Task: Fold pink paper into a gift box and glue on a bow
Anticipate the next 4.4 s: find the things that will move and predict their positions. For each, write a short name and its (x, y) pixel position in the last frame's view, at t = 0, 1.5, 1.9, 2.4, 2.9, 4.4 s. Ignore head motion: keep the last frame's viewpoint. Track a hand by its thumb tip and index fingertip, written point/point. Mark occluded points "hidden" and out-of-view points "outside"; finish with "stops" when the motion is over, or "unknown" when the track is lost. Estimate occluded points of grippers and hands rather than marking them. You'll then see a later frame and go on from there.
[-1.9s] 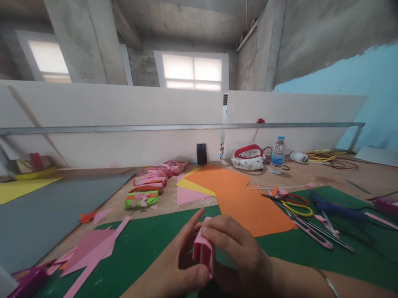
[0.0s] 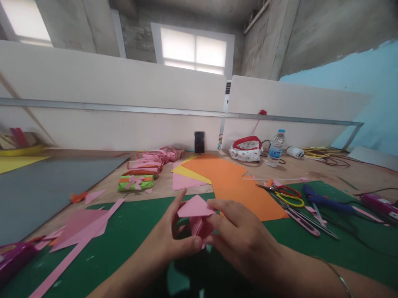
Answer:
folded pink paper box: (197, 215) (191, 213) (197, 218) (194, 208) (197, 210) (198, 212)
left hand: (203, 231)/(184, 191) (190, 216)/(184, 198) (203, 237)/(183, 196) (199, 218)/(174, 189) (202, 224)/(179, 187) (205, 244)/(202, 244)
right hand: (212, 232)/(208, 221) (314, 194)/(313, 187) (213, 231)/(206, 202) (213, 217)/(210, 223) (211, 218)/(203, 219) (208, 227)/(207, 237)

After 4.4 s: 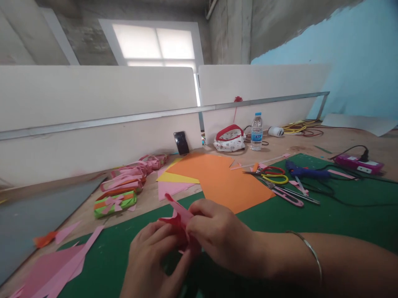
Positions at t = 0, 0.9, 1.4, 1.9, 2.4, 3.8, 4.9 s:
folded pink paper box: (180, 219) (175, 225) (180, 227) (171, 224) (180, 224) (179, 230) (183, 232)
blue hot glue gun: (306, 172) (306, 172) (306, 172) (306, 172) hidden (224, 239) (227, 239)
left hand: (194, 250)/(192, 250) (193, 247)/(193, 241) (191, 246)/(198, 244) unknown
right hand: (190, 234)/(192, 244) (201, 237)/(185, 204) (201, 237)/(205, 236) (199, 232)/(201, 225) unknown

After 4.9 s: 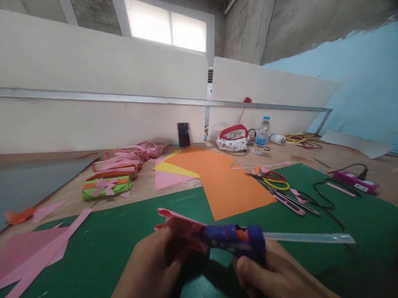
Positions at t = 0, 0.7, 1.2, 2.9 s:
blue hot glue gun: (236, 240) (235, 245) (242, 248) (254, 256)
left hand: (186, 244)/(196, 243) (189, 246)/(199, 241) (187, 244)/(201, 240) (189, 248)/(194, 251)
right hand: (231, 260)/(239, 275) (231, 276)/(226, 265) (239, 271)/(239, 276) (257, 288)/(232, 271)

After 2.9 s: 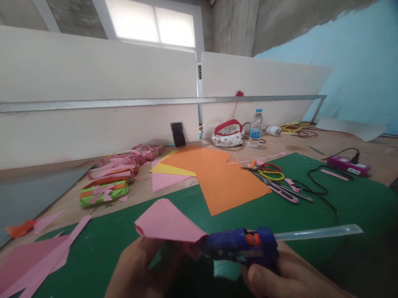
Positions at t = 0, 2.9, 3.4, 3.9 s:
folded pink paper box: (171, 226) (184, 231) (178, 234) (174, 234)
blue hot glue gun: (241, 246) (225, 204) (231, 224) (226, 236)
right hand: (244, 275)/(223, 261) (221, 232)/(211, 213) (222, 244)/(217, 241) (210, 257)/(214, 249)

